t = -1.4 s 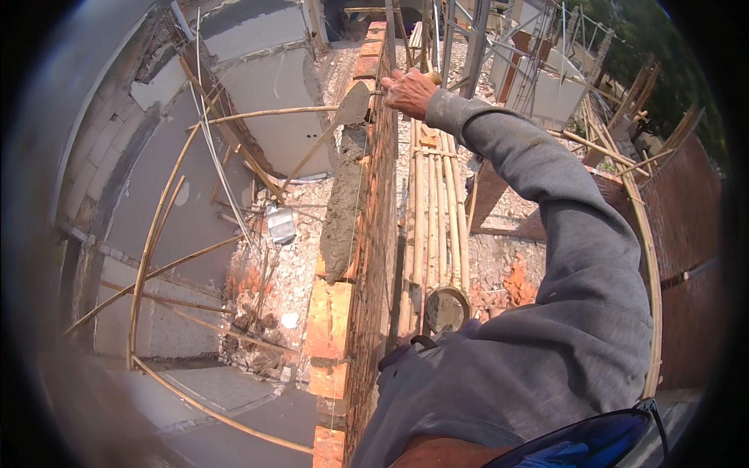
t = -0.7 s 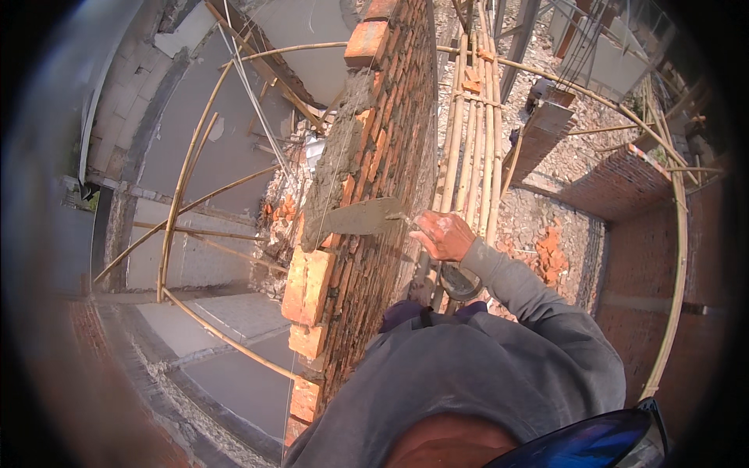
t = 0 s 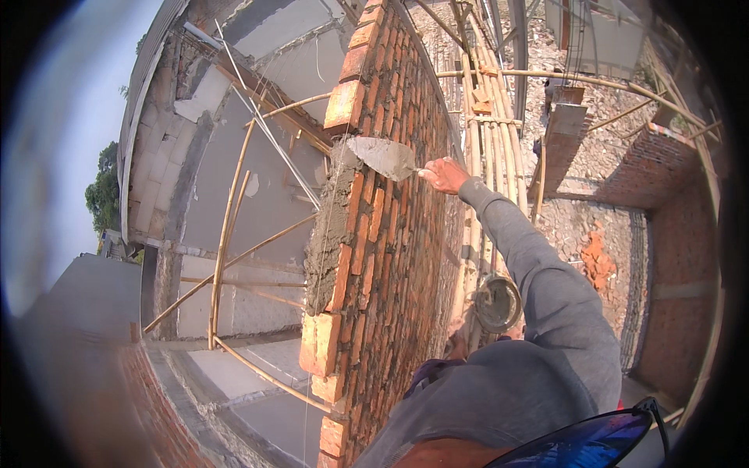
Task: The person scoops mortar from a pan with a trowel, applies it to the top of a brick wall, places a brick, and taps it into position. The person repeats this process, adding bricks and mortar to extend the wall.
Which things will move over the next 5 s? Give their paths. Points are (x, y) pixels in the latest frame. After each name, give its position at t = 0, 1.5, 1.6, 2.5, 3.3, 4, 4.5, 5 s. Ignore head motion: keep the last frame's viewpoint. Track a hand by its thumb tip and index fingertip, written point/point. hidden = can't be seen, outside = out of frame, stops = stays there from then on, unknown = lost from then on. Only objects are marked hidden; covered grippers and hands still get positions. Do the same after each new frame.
steel trowel with wooden handle: (393, 161) (522, 329) (523, 324) (502, 331) (502, 274) (345, 94) (316, 135) (325, 181)
left hand: (411, 395)/(411, 396) (410, 344)/(409, 336) (406, 349)/(406, 342) (400, 382)/(399, 375) (434, 328)/(432, 316) (418, 332)/(415, 322) (434, 328)/(430, 316) (414, 340)/(412, 333)
right hand: (418, 173)/(429, 173) (523, 356)/(529, 353) (522, 351)/(528, 348) (509, 345)/(515, 345) (534, 300)/(540, 303) (405, 88)/(397, 84) (327, 110)/(330, 108) (350, 158)/(355, 150)

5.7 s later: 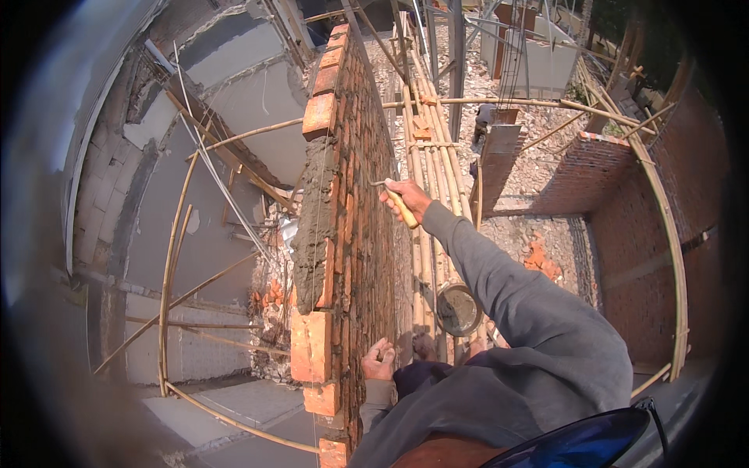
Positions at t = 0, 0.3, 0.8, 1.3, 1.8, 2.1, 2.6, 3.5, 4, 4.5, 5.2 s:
steel trowel with wooden handle: (369, 184) (350, 219) (501, 325) (523, 383) (524, 361) (530, 302) (514, 271) (433, 232) (476, 290) (570, 321) (558, 260)
orange clay brick: hidden hidden hidden hidden hidden hidden (497, 461) (500, 455) (514, 458) (586, 346) (578, 344)
left hand: (390, 349)/(383, 339) (386, 360)/(380, 351) (447, 296)/(451, 274) (661, 286)/(702, 275) (554, 305)/(562, 291) (518, 309)/(516, 314) (501, 286)/(499, 292) (425, 239)/(424, 234) (457, 299)/(454, 298) (538, 362)/(546, 347) (541, 343)/(556, 315)
right hand: (387, 180)/(385, 199) (373, 235)/(377, 253) (507, 342)/(513, 339) (513, 394)/(515, 398) (514, 376)/(512, 376) (523, 331)/(520, 333) (497, 357)/(501, 360) (461, 444)/(479, 455) (475, 451)/(487, 467) (545, 345)/(558, 334) (551, 301)/(540, 295)

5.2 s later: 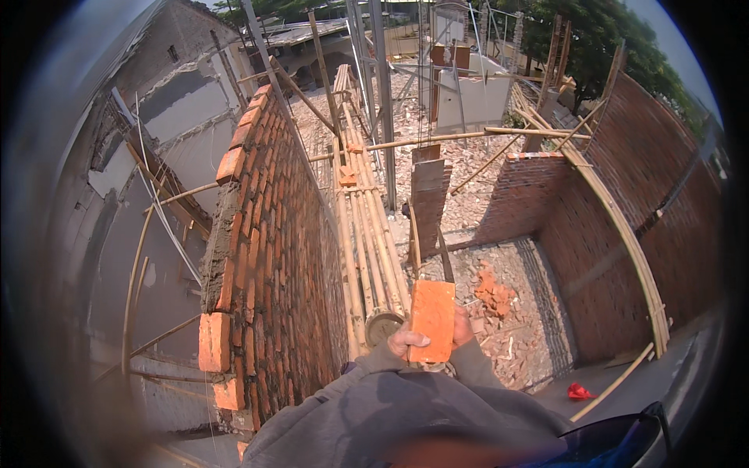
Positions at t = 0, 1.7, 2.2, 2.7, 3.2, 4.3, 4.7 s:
steel trowel with wooden handle: (446, 262) hidden (443, 345) (346, 231) (224, 171) (217, 191) (234, 180)
orange clay brick: (432, 321) (213, 190) (217, 200) stops
left hand: (427, 338)/(446, 312) (227, 204)/(214, 192) (230, 210)/(220, 194) (224, 205)/(227, 204) (223, 206)/(226, 208) (222, 205)/(225, 212) (224, 211)/(226, 210)
right hand: (446, 302)/(434, 298) (461, 361)/(459, 361) (435, 334)/(432, 334) (361, 262)/(361, 262) (247, 195)/(247, 179) (233, 206)/(234, 191) (252, 200)/(254, 183)

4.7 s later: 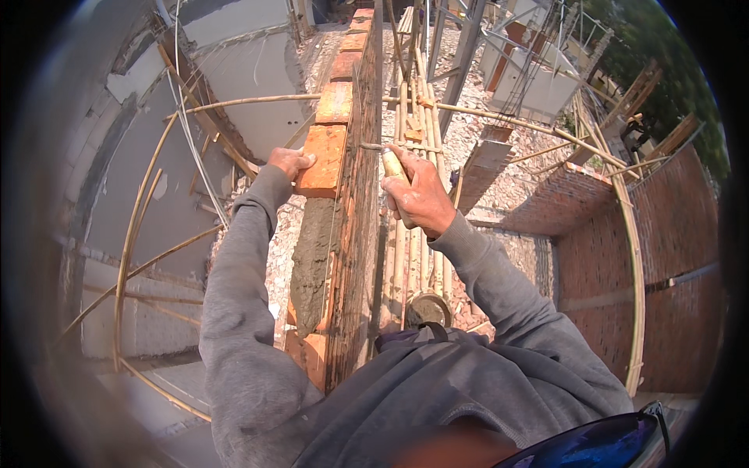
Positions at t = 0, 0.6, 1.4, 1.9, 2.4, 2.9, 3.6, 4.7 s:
steel trowel with wooden handle: (360, 138) (373, 160) (438, 233) (453, 253) (323, 166) (388, 128) (296, 171) (476, 295)
left hand: (313, 164)/(312, 162) (307, 160)/(308, 161) (303, 163)/(304, 162) (303, 160)/(302, 161) (310, 163)/(309, 157) (313, 153)/(308, 151) (157, 254)/(155, 247) (506, 371)/(518, 356)
right hand: (390, 179)/(387, 149) (379, 207)/(387, 193) (443, 288)/(450, 268) (458, 291)/(465, 279) (348, 186)/(335, 197) (421, 174)/(416, 171) (297, 133)/(292, 132) (482, 322)/(487, 323)

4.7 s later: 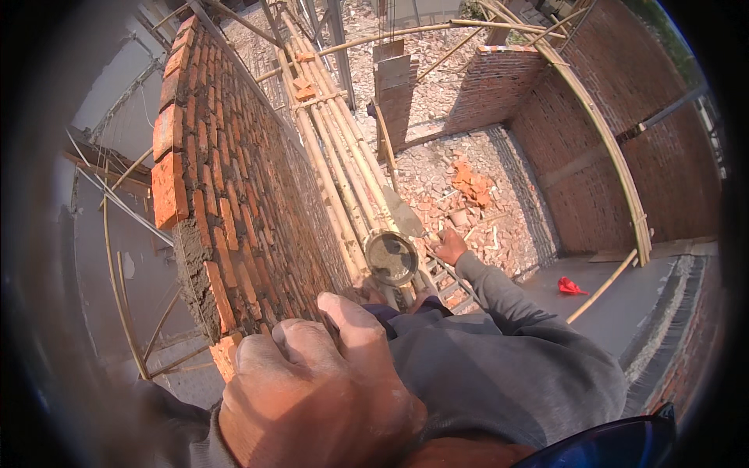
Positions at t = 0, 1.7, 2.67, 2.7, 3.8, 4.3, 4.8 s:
steel trowel with wooden handle: (408, 220) (430, 245) (361, 244) (363, 244) (516, 243) (480, 202) (461, 198)
yellowish-orange clay brick: hidden hidden (443, 356) (443, 355) (487, 265) (458, 242) (459, 269)
left hand: (357, 336)/(366, 314) (443, 274)/(438, 281) (353, 261)/(353, 256) (353, 260)/(353, 254) (477, 290)/(483, 280) (458, 276)/(475, 242) (461, 304)/(465, 262)
right hand: (427, 246)/(437, 243) (437, 282)/(437, 282) (428, 346)/(438, 355) (428, 343)/(439, 353) (506, 269)/(498, 265) (473, 252)/(464, 247) (448, 238)/(438, 237)

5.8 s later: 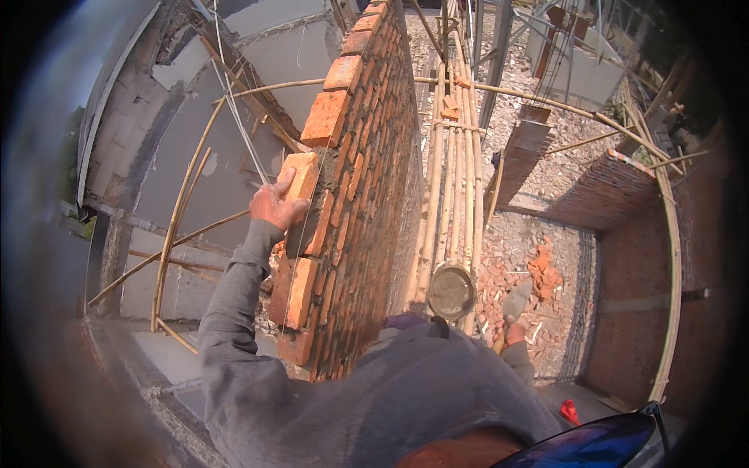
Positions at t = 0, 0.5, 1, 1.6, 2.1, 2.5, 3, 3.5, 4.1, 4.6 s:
steel trowel with wooden handle: (515, 304) (514, 304) (496, 277) (402, 119) (293, 150) (278, 157) (283, 159) (299, 174) (331, 143) (292, 169)
yellowish-orange clay brick: (297, 184) (305, 185) (309, 177) (311, 181) stops
left hand: (305, 203)/(289, 172) (314, 205)/(298, 174) (314, 196)/(296, 167) (297, 195)/(300, 184) stops
right hand: (510, 313)/(503, 320) (508, 314)/(501, 320) (489, 293)/(486, 293) (434, 187)/(427, 168) (334, 198)/(321, 155) (311, 217)/(305, 178) (304, 218)/(302, 179) (313, 223)/(309, 187) (358, 208)/(358, 184) (318, 214)/(321, 190)

